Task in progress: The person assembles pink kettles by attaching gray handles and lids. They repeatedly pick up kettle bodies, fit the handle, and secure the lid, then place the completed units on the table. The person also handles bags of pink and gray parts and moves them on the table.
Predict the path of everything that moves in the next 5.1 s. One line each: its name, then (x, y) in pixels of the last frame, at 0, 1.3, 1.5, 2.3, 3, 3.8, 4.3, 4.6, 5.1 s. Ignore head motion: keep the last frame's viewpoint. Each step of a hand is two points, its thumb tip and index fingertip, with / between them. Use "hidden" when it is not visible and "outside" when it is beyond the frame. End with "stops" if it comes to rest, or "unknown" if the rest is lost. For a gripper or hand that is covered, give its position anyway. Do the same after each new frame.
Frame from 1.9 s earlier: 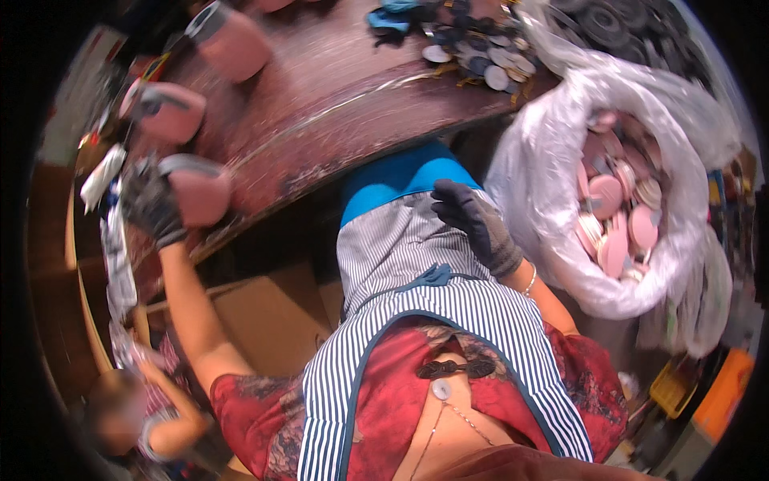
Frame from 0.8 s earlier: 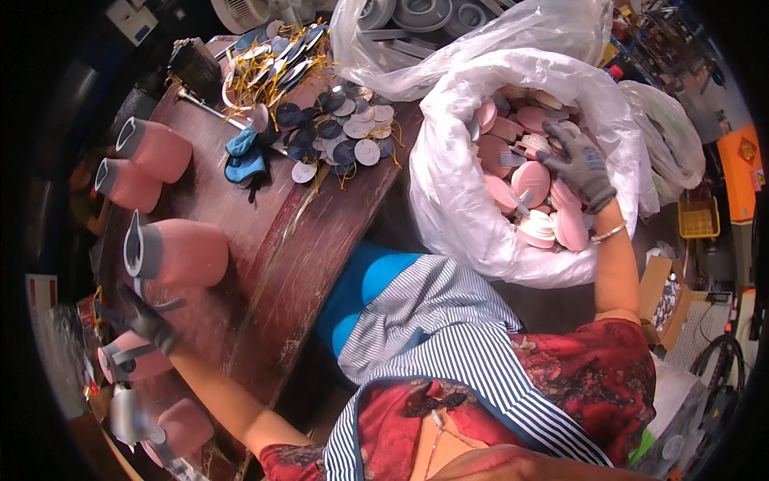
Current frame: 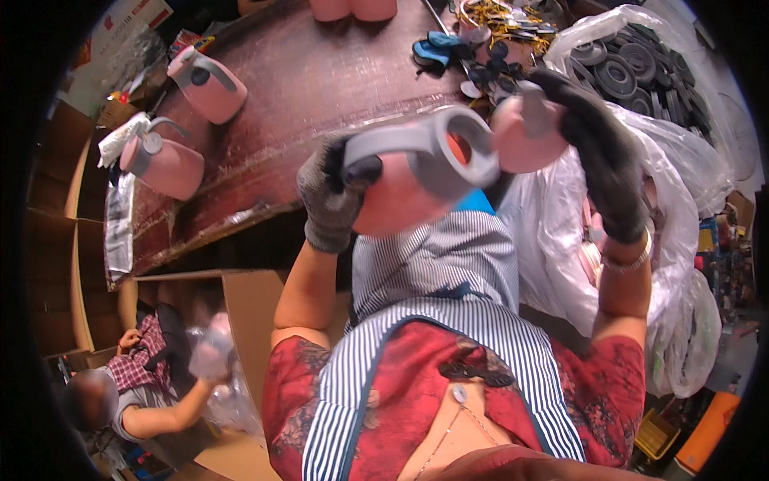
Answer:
pink kettle with gray handle: (411, 176) (437, 258) (430, 277) (426, 210) (415, 204) (406, 183) stops
pink kettle lid: (527, 130) (500, 223) (480, 205) (415, 152) (404, 145) (395, 137) stops
round tag with gold string: hidden hidden hidden hidden (454, 192) (449, 180) (406, 183) (406, 173) (407, 157)
left hand: (366, 170)/(356, 145) (434, 211)/(421, 205) (406, 238)/(410, 227) (434, 234)/(437, 214) (423, 222)/(412, 185) (392, 201)/(386, 192) (388, 187)/(373, 172) (389, 201)/(391, 168) (392, 165)/(400, 140)
right hand: (573, 125)/(552, 92) (494, 221)/(481, 149) (522, 342)/(485, 289) (472, 92)/(477, 81) (467, 182)/(459, 177) (470, 180)/(457, 178) (422, 190)/(414, 162) (412, 189)/(400, 160) (403, 168)/(404, 119)

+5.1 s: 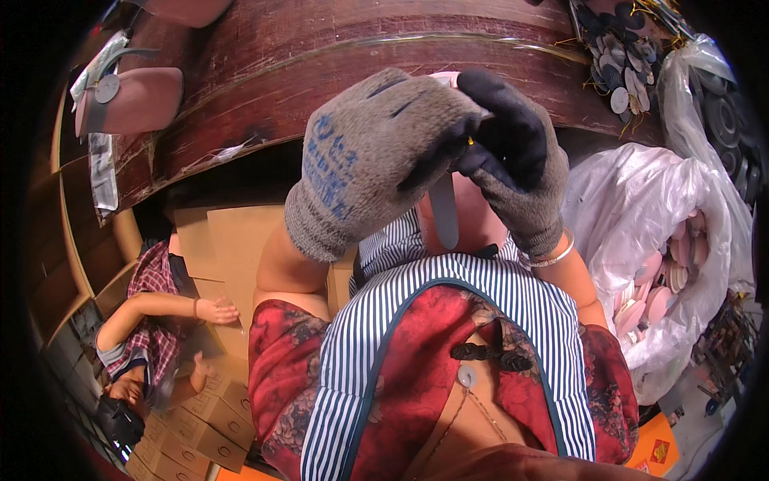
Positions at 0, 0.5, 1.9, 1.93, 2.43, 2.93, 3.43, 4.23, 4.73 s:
pink kettle with gray handle: (458, 192) (458, 192) (496, 169) (494, 172) (360, 164) (384, 160) (411, 168) (159, 78) (159, 78)
pink kettle lid: (446, 78) (446, 78) (525, 90) (517, 92) hidden hidden hidden (96, 91) (96, 91)
round tag with gold string: (473, 144) (462, 140) hidden hidden (276, 193) (295, 188) (322, 307) hidden hidden
gray round kettle base: hidden hidden (730, 135) (736, 130) (488, 65) (462, 167) (562, 181) hidden hidden
left hand: (443, 145)/(471, 114) (449, 145)/(422, 90) (487, 139)/(517, 110) (478, 135)/(506, 102) (270, 185)/(267, 177) (279, 175)/(284, 169) (286, 258)/(255, 234) unknown
right hand: (461, 161)/(485, 72) (473, 152)/(472, 113) unknown

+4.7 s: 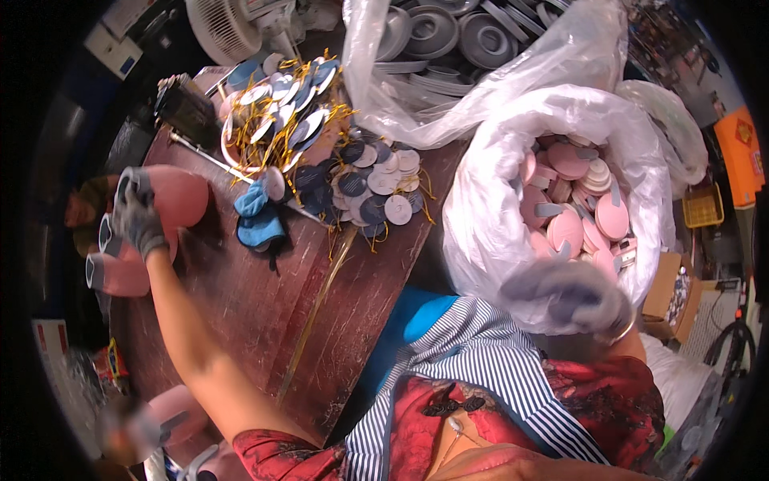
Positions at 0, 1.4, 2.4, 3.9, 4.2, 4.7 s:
pink kettle with gray handle: (168, 196) (429, 431) (420, 402) (410, 400) (416, 391) (414, 389)
pink kettle lid: hidden (448, 421) (434, 353) (350, 365) (353, 354) (353, 350)
left hand: (148, 192)/(129, 179) (386, 430)/(367, 424) (417, 420)/(396, 420) (379, 415)/(366, 393) (392, 393)/(369, 383) (372, 410)/(371, 401)
right hand: (557, 306)/(528, 281) (480, 456)/(408, 459) (460, 387)/(415, 359) (389, 389)/(380, 379) (387, 388)/(377, 378) (424, 389)/(410, 365)

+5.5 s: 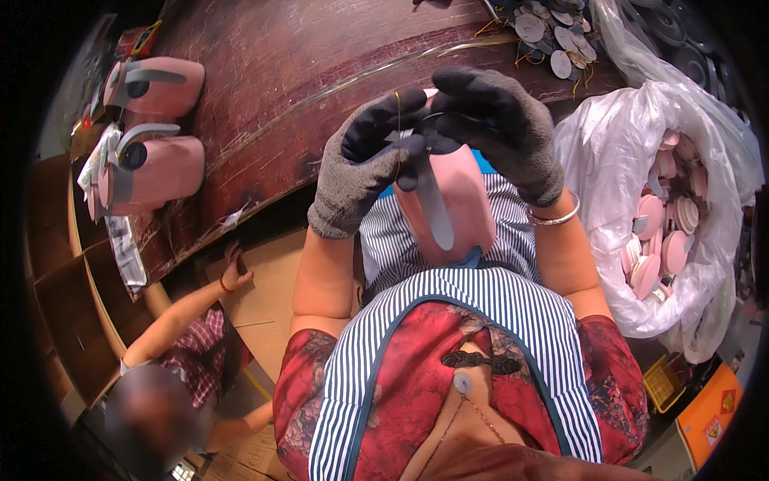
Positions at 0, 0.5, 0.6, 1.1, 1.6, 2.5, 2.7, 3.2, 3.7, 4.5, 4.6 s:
pink kettle with gray handle: (445, 192) (413, 159) (415, 158) (436, 181) (444, 170) (337, 198) (338, 186) (350, 204) (372, 213) (172, 133) (163, 132)
pink kettle lid: (430, 95) (388, 117) (388, 117) (397, 109) (419, 105) hidden hidden hidden (243, 291) hidden hidden
round tag with gold string: (440, 136) (326, 126) (347, 127) hidden hidden (286, 246) (289, 237) hidden hidden hidden hidden
gray round kettle base: hidden hidden hidden hidden (666, 24) (405, 76) (403, 73) (442, 201) hidden hidden hidden
left hand: (409, 145)/(406, 100) (324, 134)/(338, 97) (339, 127)/(341, 99) (407, 148)/(406, 126) (422, 143)/(433, 114) (264, 227)/(262, 221) (270, 221)/(267, 216) (249, 220)/(261, 208) (346, 300)/(331, 298) (138, 111)/(139, 103) (139, 117)/(131, 93)
right hand: (447, 130)/(445, 75) (400, 240)/(385, 177) (396, 239)/(382, 174) (519, 103)/(509, 51) outside/(664, 11) (398, 117)/(404, 73) (387, 112)/(400, 63) (453, 273)/(419, 166) (481, 117)/(415, 136) (463, 146)/(436, 143) (452, 151)/(427, 150)

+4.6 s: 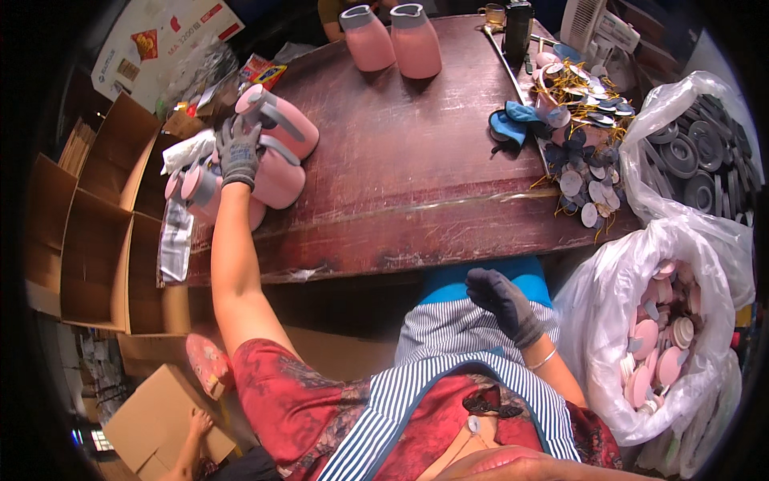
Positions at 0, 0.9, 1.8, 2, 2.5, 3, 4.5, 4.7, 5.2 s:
pink kettle with gray handle: (272, 173) (258, 166) stops
pink kettle with gray handle: (416, 42) (440, 74) (466, 228) (426, 202) (475, 261) (464, 334) (468, 365) (478, 357) (466, 303)
pink kettle lid: hidden hidden (659, 265) (660, 290) (532, 205) (519, 323) hidden hidden (477, 238)
left hand: (258, 148)/(260, 122) (422, 77)/(434, 71) (476, 212)/(472, 182) (388, 188)/(373, 151) (445, 250)/(428, 233) (446, 305)/(430, 288) (466, 348)/(468, 324) (502, 327)/(493, 305) (446, 278)/(450, 268)
right hand: (496, 278)/(477, 274) (494, 281)/(492, 263) (655, 264)/(674, 241) (663, 295)/(680, 269) (550, 217)/(568, 176) (512, 362)/(497, 271) (541, 430)/(509, 388) (521, 373)/(503, 329) (567, 181)/(577, 165)

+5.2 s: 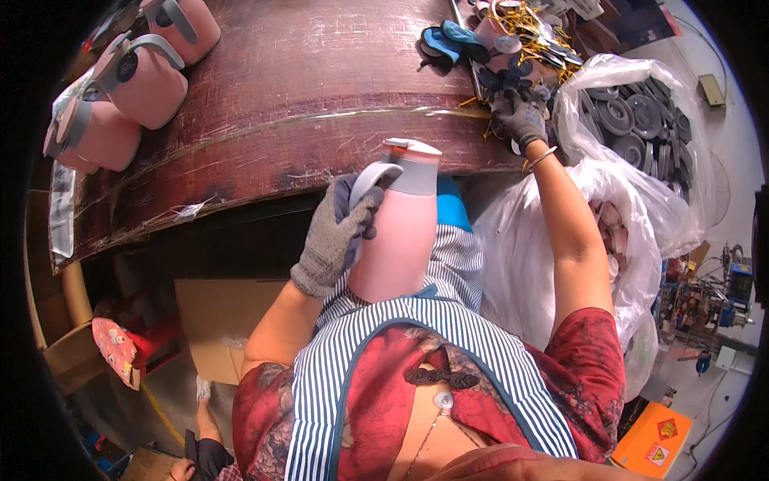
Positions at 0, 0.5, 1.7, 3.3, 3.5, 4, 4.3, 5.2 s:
pink kettle with gray handle: (395, 225) (390, 216) (410, 212) (425, 210) (425, 211) (429, 205) (336, 234) (312, 228)
pink kettle lid: (412, 148) (395, 140) (421, 147) (444, 151) (442, 152) (446, 149) (265, 157) hidden
round tag with gold string: hidden (498, 131) (440, 196) hidden hidden hidden hidden hidden
gray round kettle base: hidden hidden hidden hidden hidden (642, 113) (462, 134) (391, 228)
left hand: (370, 196)/(372, 184) (343, 197)/(366, 177) (346, 172)/(365, 179) (421, 187)/(439, 162) (424, 184)/(438, 163) (427, 186)/(443, 165) (274, 191)/(269, 157) (230, 203)/(229, 198)
right hand: (495, 108)/(507, 95) (506, 127)/(502, 116) (452, 192)/(448, 176) (517, 172)/(514, 139) (591, 127)/(602, 113) (616, 124)/(627, 110) (478, 111)/(479, 73) (399, 291)/(393, 231)

